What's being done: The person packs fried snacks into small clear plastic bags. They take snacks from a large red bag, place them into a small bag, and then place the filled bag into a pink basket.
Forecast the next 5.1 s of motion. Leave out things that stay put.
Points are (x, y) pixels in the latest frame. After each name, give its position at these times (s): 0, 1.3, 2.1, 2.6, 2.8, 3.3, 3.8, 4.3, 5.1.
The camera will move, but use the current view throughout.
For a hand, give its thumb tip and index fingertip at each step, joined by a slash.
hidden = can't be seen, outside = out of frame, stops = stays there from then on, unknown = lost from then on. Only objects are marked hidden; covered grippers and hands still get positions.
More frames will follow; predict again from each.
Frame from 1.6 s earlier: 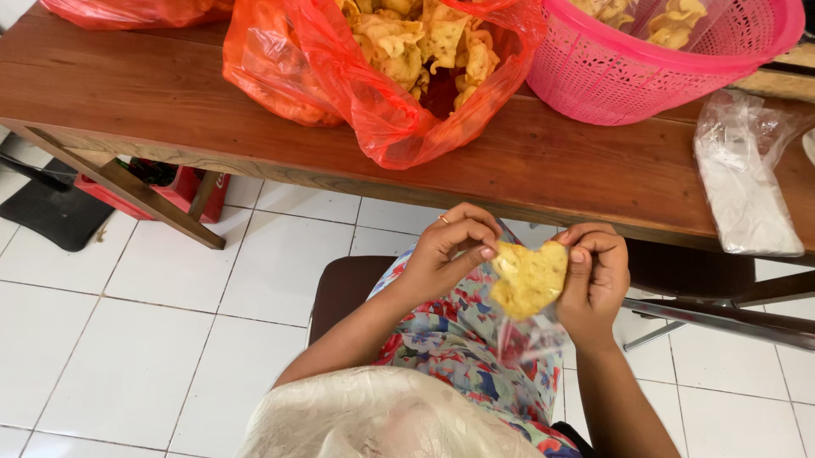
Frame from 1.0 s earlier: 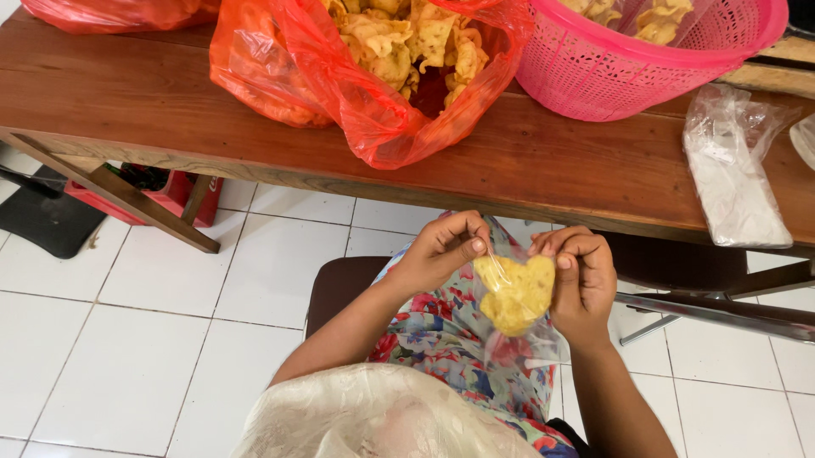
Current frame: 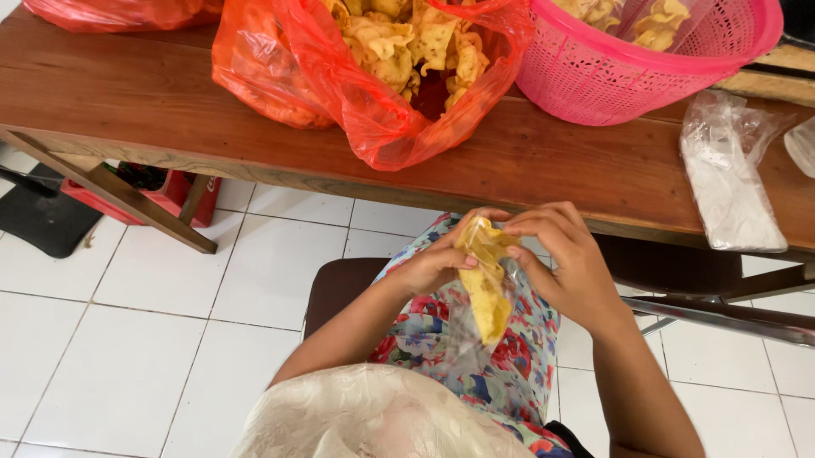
small clear plastic bag: (484, 290) (470, 295) (484, 250) (476, 212) (442, 216) (398, 213) (381, 199) (389, 216) (381, 214)
curved yellow fried cracker: (485, 280) (470, 297) (480, 263) (471, 213) (437, 220) (393, 203) (378, 201) stops
left hand: (473, 262)/(503, 213) (471, 231)/(507, 245) (474, 280)/(496, 234) (369, 235)/(449, 185) (415, 242)/(425, 185) (385, 205)/(400, 182) (367, 197)/(382, 183) (361, 205)/(383, 186) (349, 205)/(386, 189)
right hand: (511, 251)/(512, 232) (501, 267)/(506, 265) (515, 227)/(531, 215) (530, 197)/(538, 199) (499, 207)/(494, 200) (423, 260)/(419, 212) (424, 245)/(422, 215) (391, 129)/(375, 99) (433, 67)/(434, 55)

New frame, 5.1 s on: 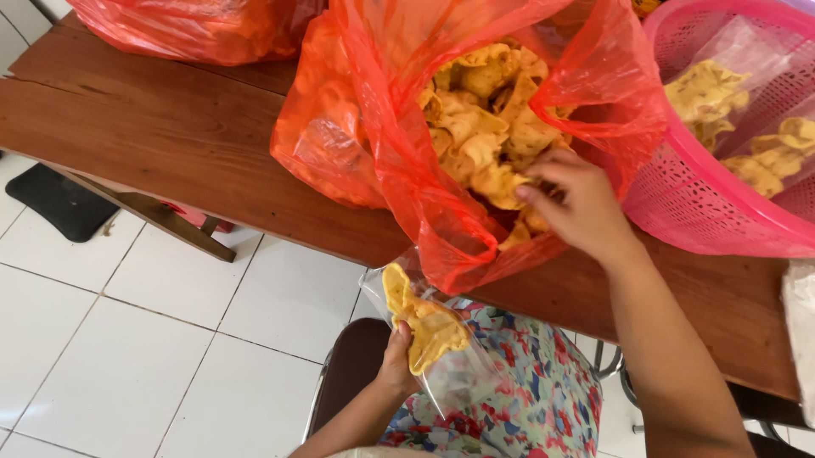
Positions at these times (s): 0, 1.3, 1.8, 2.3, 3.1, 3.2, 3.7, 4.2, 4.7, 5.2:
small clear plastic bag: (430, 336) (531, 430) (522, 401) (521, 417) (548, 438) (536, 435) (520, 419) (510, 419) (512, 425) outside
curved yellow fried cracker: (423, 322) (524, 424) (515, 409) (496, 363) hidden hidden hidden hidden (479, 447) outside
small crumpled fried cracker: (502, 186) outside (547, 439) (541, 445) (550, 434) (540, 430) (527, 414) (515, 420) (533, 414) (549, 455)
left hand: (397, 324)/(439, 299) outside/(539, 381) outside/(553, 402) (496, 373)/(520, 372) (529, 434)/(531, 380) (536, 440)/(554, 393) (520, 377)/(538, 370) (526, 385)/(541, 368) (497, 418)/(531, 397) (511, 410)/(542, 417)
right hand: (523, 191)/(527, 177) outside/(590, 455) outside/(582, 446) outside (575, 430)/(577, 430) (570, 432)/(569, 433) (549, 419)/(552, 409) (536, 413)/(551, 412) (568, 404)/(565, 385) outside

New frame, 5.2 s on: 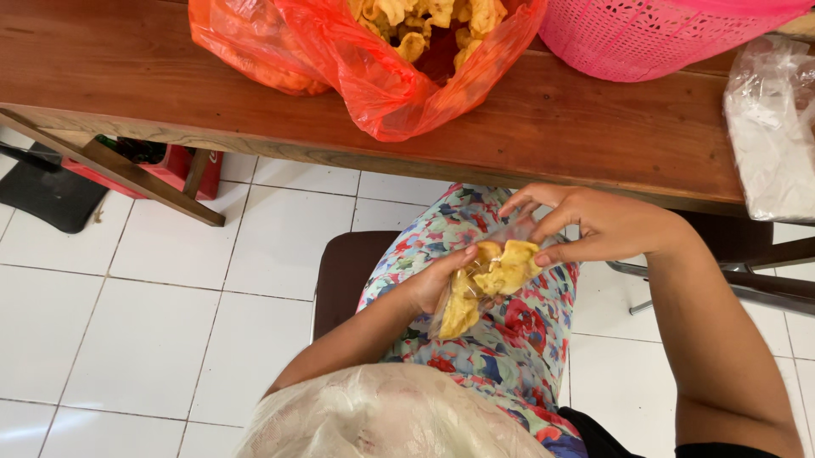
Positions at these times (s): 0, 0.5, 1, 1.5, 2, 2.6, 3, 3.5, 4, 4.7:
small clear plastic bag: (486, 277) (486, 280) (492, 284) (476, 270) (489, 238) (491, 238) (491, 238) (491, 245) (620, 144) outside
curved yellow fried cracker: (462, 303) (467, 308) (475, 312) (466, 302) hidden hidden hidden hidden (582, 173) outside
small crumpled fried cracker: (508, 267) (496, 268) (501, 271) (481, 263) (482, 248) (484, 247) (489, 247) (492, 248) (643, 136) outside
left hand: (473, 244)/(507, 252) (471, 242)/(512, 259) (474, 252)/(515, 240) (434, 238)/(508, 237) (489, 241)/(477, 208) (482, 213)/(483, 212) (476, 202)/(482, 210) (484, 200)/(489, 203) (510, 135)/(520, 115) (512, 140)/(519, 146)
right hand: (537, 266)/(531, 260) (527, 279)/(522, 263) (527, 266)/(535, 258) (547, 259)/(525, 256) (533, 263)/(535, 252) (524, 270)/(534, 249) (520, 233)/(538, 242) (534, 224)/(550, 222) (693, 99)/(691, 100) outside

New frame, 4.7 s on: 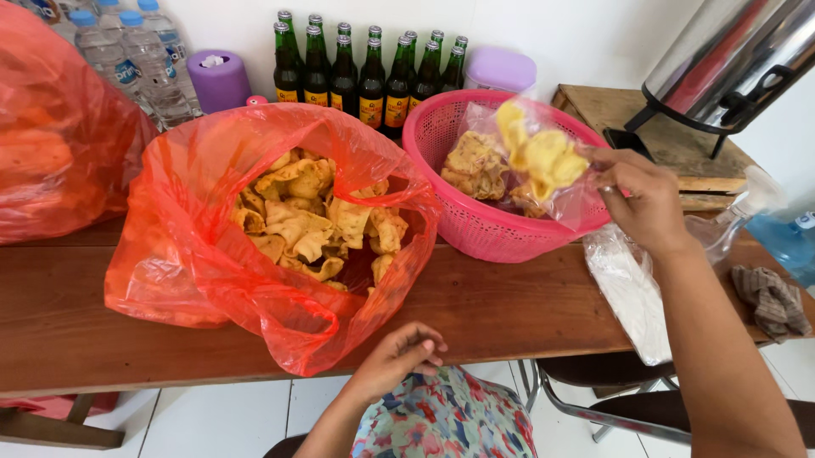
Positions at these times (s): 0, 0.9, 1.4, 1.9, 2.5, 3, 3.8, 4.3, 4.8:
small clear plastic bag: (545, 159) (511, 176) stops
curved yellow fried cracker: (520, 135) (499, 197) (505, 200) stops
small crumpled fried cracker: (553, 162) (511, 174) stops
small clear plastic bag: hidden hidden hidden hidden (644, 239) (613, 315) (501, 420) (496, 425) (491, 423)
left hand: (431, 343)/(439, 343) (438, 347)/(440, 342) (435, 351)/(441, 345) (432, 341)/(438, 337) (428, 338)/(435, 334) (497, 362)/(493, 313) (500, 398)/(488, 350) (497, 402)/(488, 354) (492, 404)/(483, 357)
right hand: (603, 181)/(603, 186) (537, 141)/(518, 136) (651, 209)/(652, 207) (616, 277)/(616, 257) (649, 216)/(646, 210) (646, 322)/(645, 309) (513, 388)/(512, 365) (506, 388)/(507, 371) (500, 389)/(500, 371)

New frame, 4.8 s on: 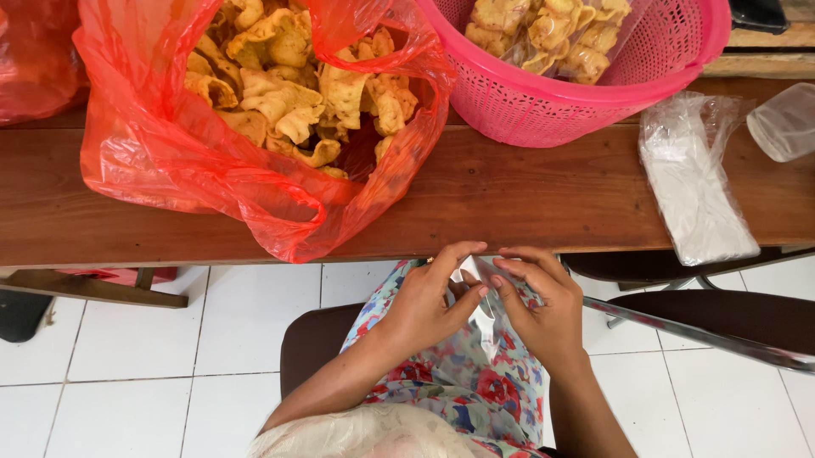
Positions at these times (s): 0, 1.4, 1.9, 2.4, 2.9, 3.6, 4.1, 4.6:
small clear plastic bag: (480, 309) (471, 312) (474, 308) (478, 307) (481, 304) (470, 290) (443, 293) (399, 264)
left hand: (484, 291)/(480, 244) (475, 295)/(476, 246) (471, 287)/(464, 258) (471, 287)/(457, 257) (473, 288)/(461, 282) (477, 301)/(479, 300) (464, 306)/(459, 301) (419, 306)/(432, 300)
right hand: (496, 278)/(498, 260) (484, 284)/(483, 266) (497, 297)/(488, 288) (505, 293)/(495, 283) (507, 285)/(519, 266) (497, 306)/(504, 285) (489, 300)/(504, 293) (476, 327)/(460, 293)

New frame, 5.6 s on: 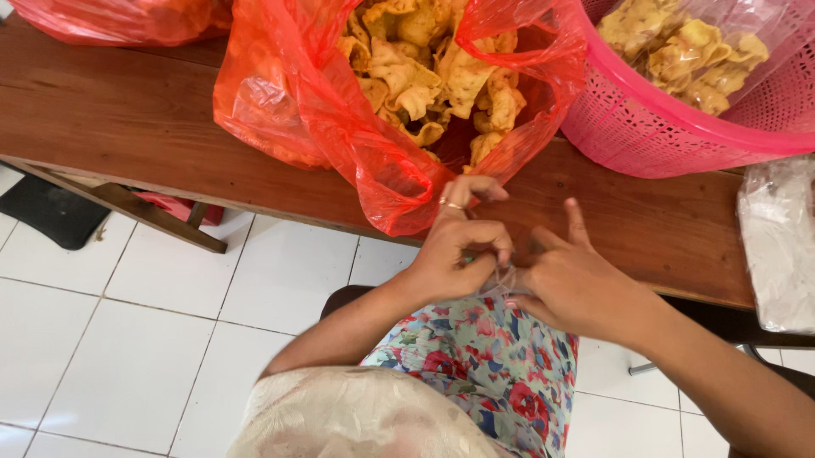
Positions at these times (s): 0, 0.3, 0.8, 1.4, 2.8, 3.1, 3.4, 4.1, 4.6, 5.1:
small clear plastic bag: (500, 280) (496, 283) (466, 299) (430, 267) (484, 280) (501, 289) (500, 286) (495, 293) (496, 314) (490, 343)
large flat fried cracker: (405, 79) (405, 79) (405, 79) (405, 79) (602, 237) (595, 262) (605, 288) (593, 310) (551, 302) (538, 309)
left hand: (489, 259)/(498, 260) (499, 252)/(504, 255) (462, 347)/(496, 241) (434, 302)/(453, 232) (476, 318)/(463, 239) (491, 324)/(487, 253) (496, 322)/(490, 249) (498, 326)/(496, 255) (502, 303)/(508, 272) (508, 297)/(520, 284)
right hand: (521, 312)/(507, 290) (503, 303)/(478, 301) (502, 314)/(465, 304) (467, 291)/(455, 273) (647, 207)/(627, 163) (632, 238)/(615, 200) (632, 258)/(625, 233) (609, 285)/(591, 270) (560, 280)/(545, 260) (535, 279)/(522, 258)

